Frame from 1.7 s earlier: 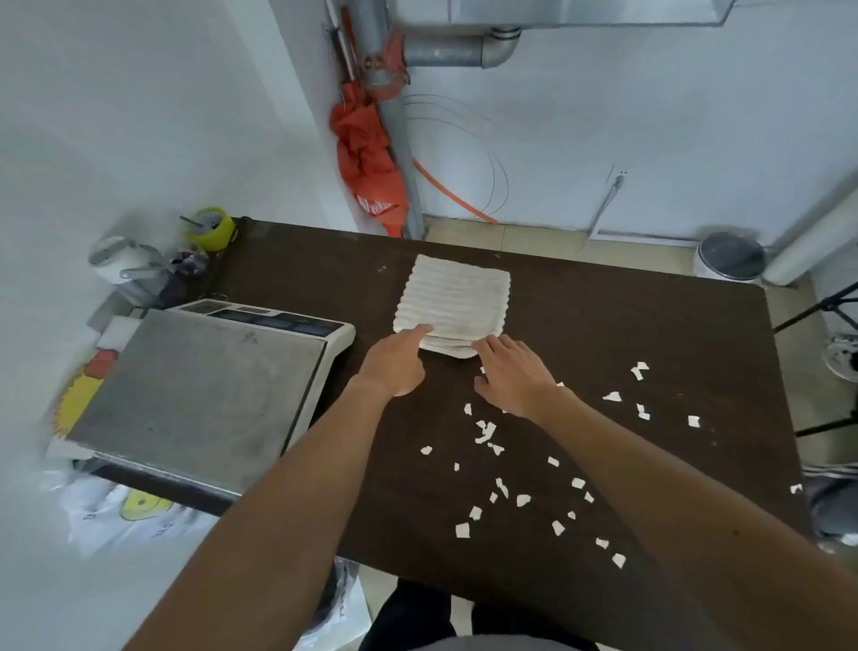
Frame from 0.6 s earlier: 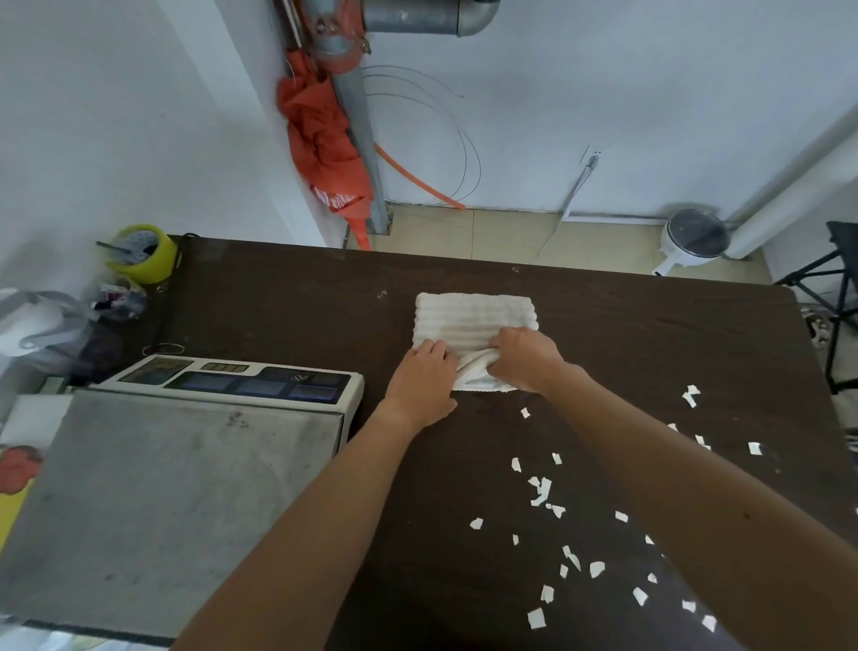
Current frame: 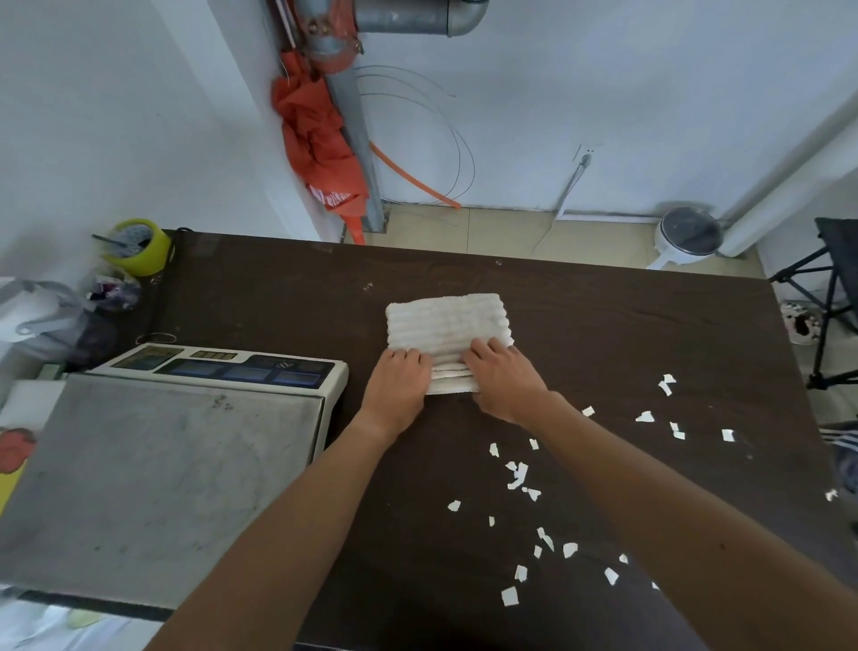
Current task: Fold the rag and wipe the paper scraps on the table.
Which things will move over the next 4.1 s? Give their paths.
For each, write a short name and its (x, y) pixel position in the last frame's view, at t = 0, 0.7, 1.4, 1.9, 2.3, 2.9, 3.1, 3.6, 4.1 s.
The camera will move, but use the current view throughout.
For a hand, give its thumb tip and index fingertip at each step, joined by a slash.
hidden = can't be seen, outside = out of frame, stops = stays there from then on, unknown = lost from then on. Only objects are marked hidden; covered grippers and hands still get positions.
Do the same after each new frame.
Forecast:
white ribbed rag: (449, 338) (429, 357) (415, 363) (418, 360) (423, 362) (429, 366) (461, 378) (463, 357) (410, 373)
left hand: (414, 377)/(422, 369) (413, 419)/(414, 394) (390, 393)/(388, 394) (398, 366)/(390, 347) (441, 366)/(393, 364) (451, 364)/(401, 360) (479, 371)/(431, 369) (469, 360)/(447, 340) (417, 386)/(393, 354)
right hand: (474, 392)/(465, 361) (465, 380)/(463, 374) (437, 367)/(438, 309) (428, 341)/(438, 325) (440, 322)/(444, 330) (508, 326)/(509, 336) (514, 334)/(517, 338) (497, 365)/(494, 296) (432, 363)/(408, 335)

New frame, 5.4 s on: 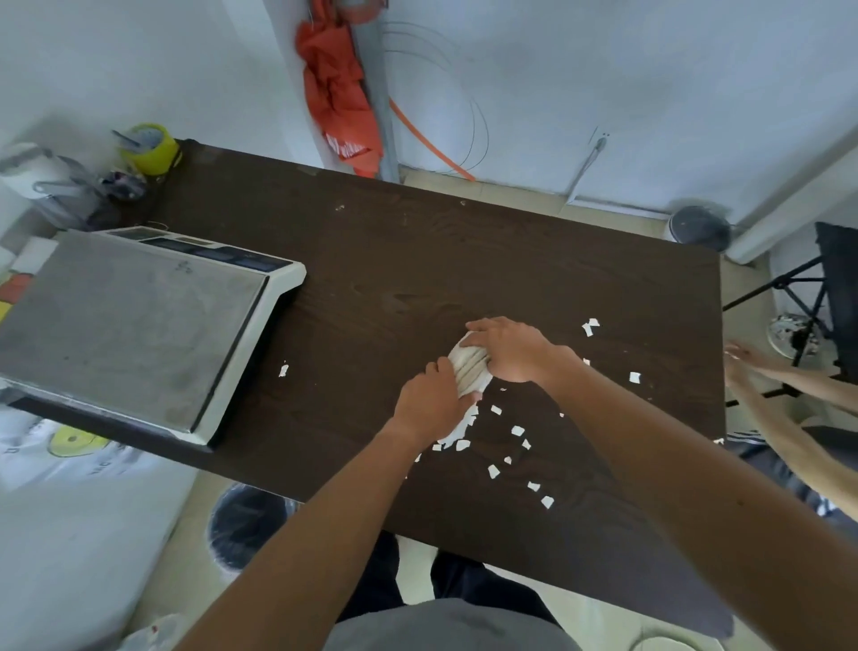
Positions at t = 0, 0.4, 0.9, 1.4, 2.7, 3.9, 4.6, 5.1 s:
white ribbed rag: (466, 378) (426, 364) (290, 348) (295, 389) (467, 434) (302, 438) (458, 406) (383, 371)
white paper scraps: (499, 436) (474, 432) (474, 432) (474, 432) (516, 447) (502, 442) stops
left hand: (476, 390)/(441, 369) (429, 368)/(402, 347) (284, 382)/(256, 356) (296, 410)/(264, 396) (481, 439)/(443, 426) (311, 446)/(275, 437) (465, 413)/(429, 401) (388, 386)/(358, 386)
right hand: (497, 357)/(461, 342) (460, 336)/(424, 328) (313, 338)/(280, 319) (318, 373)/(290, 359) (480, 400)/(449, 395) (311, 408)/(282, 407) (474, 372)/(441, 370) (356, 354)/(354, 346)

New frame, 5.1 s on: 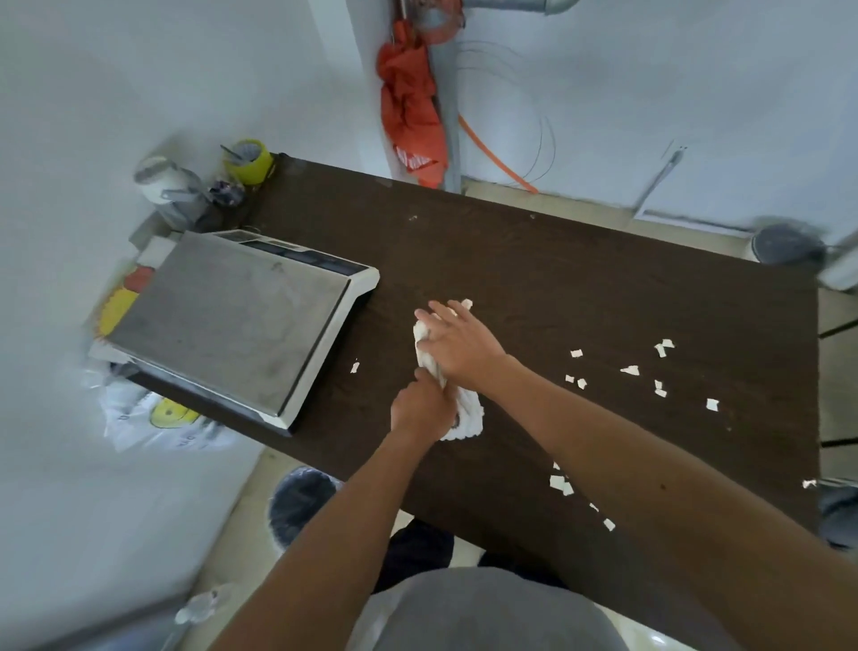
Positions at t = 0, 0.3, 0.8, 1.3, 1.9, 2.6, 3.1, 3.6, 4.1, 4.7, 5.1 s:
white ribbed rag: (449, 376) (409, 317) (452, 291) (572, 346) (457, 263) (497, 231) (555, 294) (574, 358) (575, 390) (495, 295) (462, 268)
white paper scraps: (570, 470) (570, 470) (570, 470) (568, 433) (569, 464) (569, 464) (569, 464) (569, 447) stops
left hand: (452, 390)/(423, 388) (411, 358)/(397, 345) (449, 326)/(440, 310) (547, 370)/(545, 349) (459, 311)/(449, 295) (485, 259)/(473, 238) (549, 283)/(555, 270) (572, 349)/(568, 334) (573, 374)/(566, 360) (477, 305)/(472, 293) (449, 282)/(443, 267)
right hand: (426, 357)/(423, 349) (400, 328)/(393, 319) (440, 302)/(430, 283) (556, 350)/(553, 330) (444, 294)/(432, 275) (491, 242)/(479, 221) (559, 278)/(573, 273) (588, 340)/(600, 331) (581, 353)/(600, 356) (504, 314)/(489, 280) (475, 267)/(448, 229)

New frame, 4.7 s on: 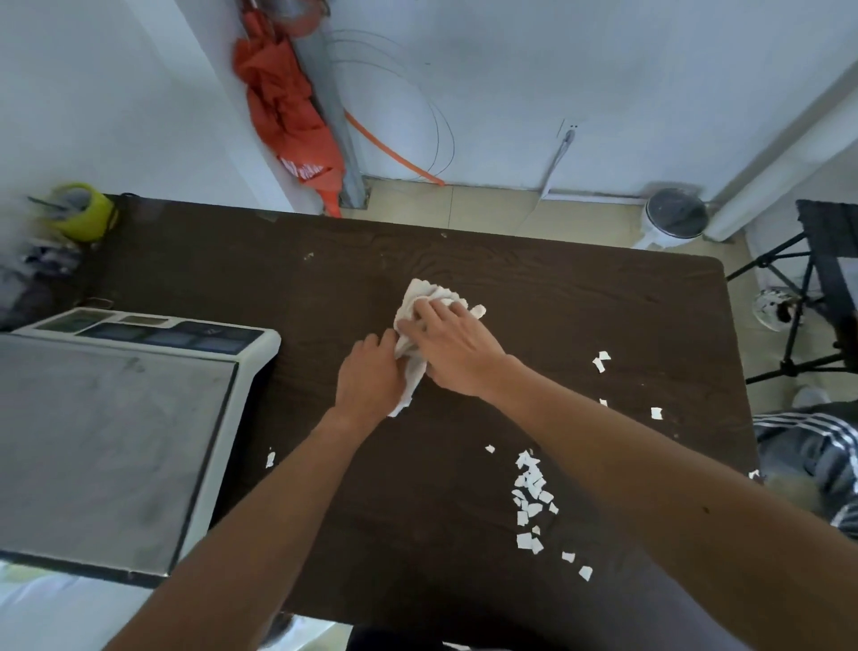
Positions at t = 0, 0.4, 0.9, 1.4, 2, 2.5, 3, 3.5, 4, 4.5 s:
white ribbed rag: (418, 342) (375, 315) (410, 298) (553, 284) (610, 340) (584, 420) (558, 472) (504, 413) (451, 450) (516, 486)
white paper scraps: (532, 494) (532, 494) (532, 494) (532, 494) (536, 483) (537, 484) (523, 517) (520, 512) (520, 512) (541, 530)
left hand: (401, 356)/(392, 342) (364, 334)/(353, 317) (411, 300)/(383, 294) (538, 294)/(527, 274) (600, 346)/(597, 311) (566, 425)/(580, 384) (539, 466)/(550, 424) (478, 401)/(493, 369) (456, 463)/(426, 454) (523, 503)/(493, 480)
right hand: (433, 364)/(408, 328) (390, 311)/(350, 271) (420, 284)/(395, 267) (578, 275)/(546, 257) (627, 347)/(622, 315) (598, 438)/(605, 402) (563, 494)/(586, 469) (516, 426)/(536, 404) (479, 421)/(455, 406) (556, 466)/(526, 442)

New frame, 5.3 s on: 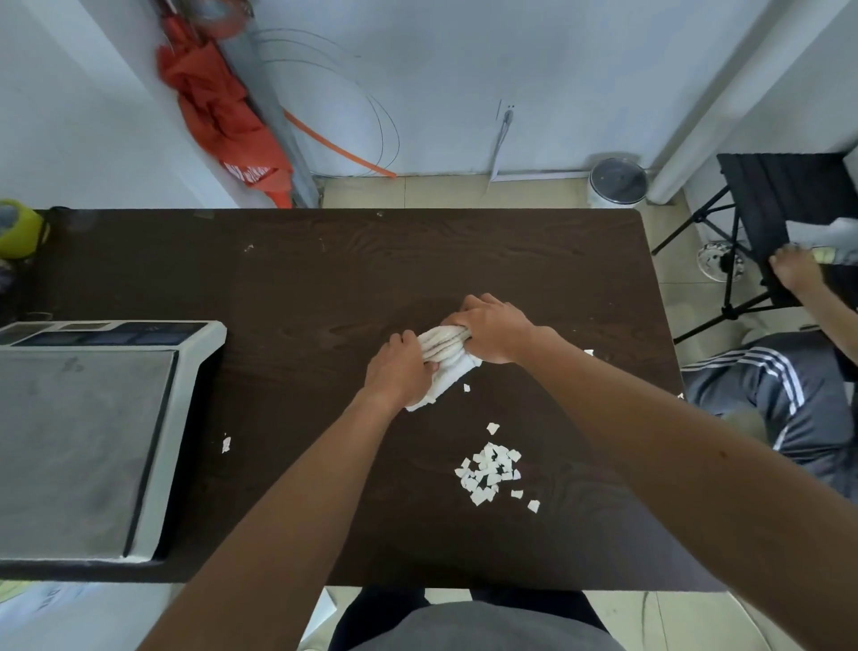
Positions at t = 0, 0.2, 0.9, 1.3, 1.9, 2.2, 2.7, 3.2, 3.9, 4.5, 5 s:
white ribbed rag: (444, 357) (454, 334) (519, 257) (580, 232) (601, 304) (586, 362) (545, 429) (546, 419) (477, 389) (492, 442) (485, 463)
white paper scraps: (489, 471) (489, 471) (489, 471) (489, 471) (489, 471) (489, 471) (491, 470) (494, 472) (492, 467) (492, 487) (485, 510)
left hand: (432, 359)/(410, 347) (441, 336)/(420, 323) (505, 259)/(480, 241) (548, 247)/(547, 215) (557, 307)/(578, 274) (544, 354)/(564, 329) (501, 412)/(532, 383) (523, 369)/(543, 364) (438, 398)/(450, 365) (453, 448)/(466, 413) (449, 472)/(461, 434)
right hand: (473, 335)/(442, 323) (481, 316)/(452, 300) (546, 248)/(515, 229) (600, 231)/(581, 208) (617, 310)/(612, 281) (600, 370)/(599, 341) (555, 435)/(558, 414) (545, 422)/(562, 434) (501, 395)/(488, 361) (522, 451)/(503, 414) (515, 476)/(500, 435)

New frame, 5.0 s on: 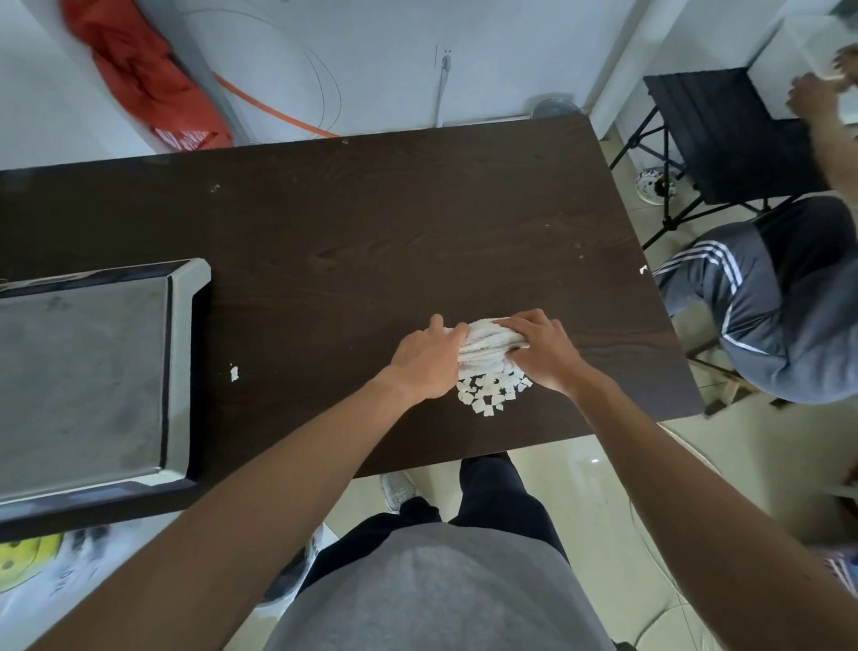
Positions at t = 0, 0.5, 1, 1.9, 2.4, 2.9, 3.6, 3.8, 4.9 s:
white ribbed rag: (487, 346) (485, 339) (491, 312) (517, 186) (540, 181) (587, 257) (581, 294) (538, 250) (547, 195)
left hand: (455, 359)/(461, 325) (460, 344)/(454, 319) (468, 317)/(468, 310) (506, 185)/(498, 183) (528, 187)/(514, 169) (576, 260)/(563, 243) (568, 298)/(559, 277) (525, 261)/(510, 242) (524, 209)/(516, 185)
right hand: (514, 352)/(496, 322) (510, 339)/(485, 321) (511, 301)/(510, 309) (543, 166)/(526, 157) (567, 170)/(544, 152) (617, 244)/(597, 229) (608, 282)/(594, 264) (563, 242)/(542, 222) (573, 182)/(549, 171)

